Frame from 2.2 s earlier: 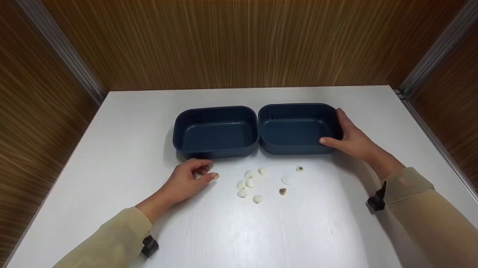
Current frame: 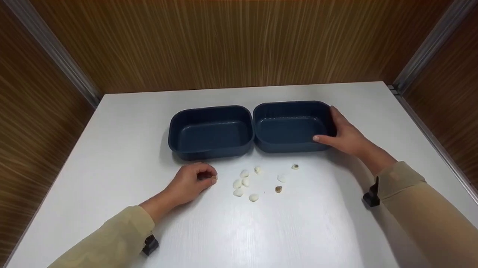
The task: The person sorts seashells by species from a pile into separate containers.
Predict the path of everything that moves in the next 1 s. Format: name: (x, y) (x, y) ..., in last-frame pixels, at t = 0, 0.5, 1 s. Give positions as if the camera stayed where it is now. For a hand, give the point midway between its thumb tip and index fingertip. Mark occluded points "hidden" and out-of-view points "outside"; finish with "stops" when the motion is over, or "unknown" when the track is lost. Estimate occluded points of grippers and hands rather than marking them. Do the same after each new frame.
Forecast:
tan-brown seashell: (214, 178) (220, 157) (213, 128)
left hand: (221, 177) (225, 157) (217, 126)

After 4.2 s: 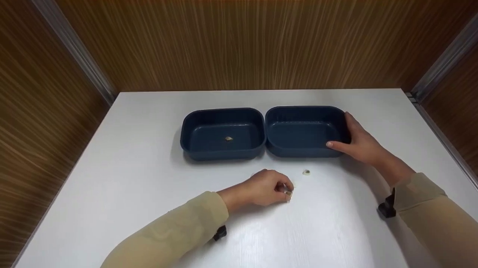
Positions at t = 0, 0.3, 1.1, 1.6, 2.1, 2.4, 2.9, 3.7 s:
dark brown seashell: (288, 195) (289, 194) (289, 194) (290, 195) (286, 195) (285, 197) (287, 198) (275, 143)
left hand: (294, 193) (294, 193) (294, 194) (294, 195) (294, 194) (289, 194) (289, 197) (279, 144)

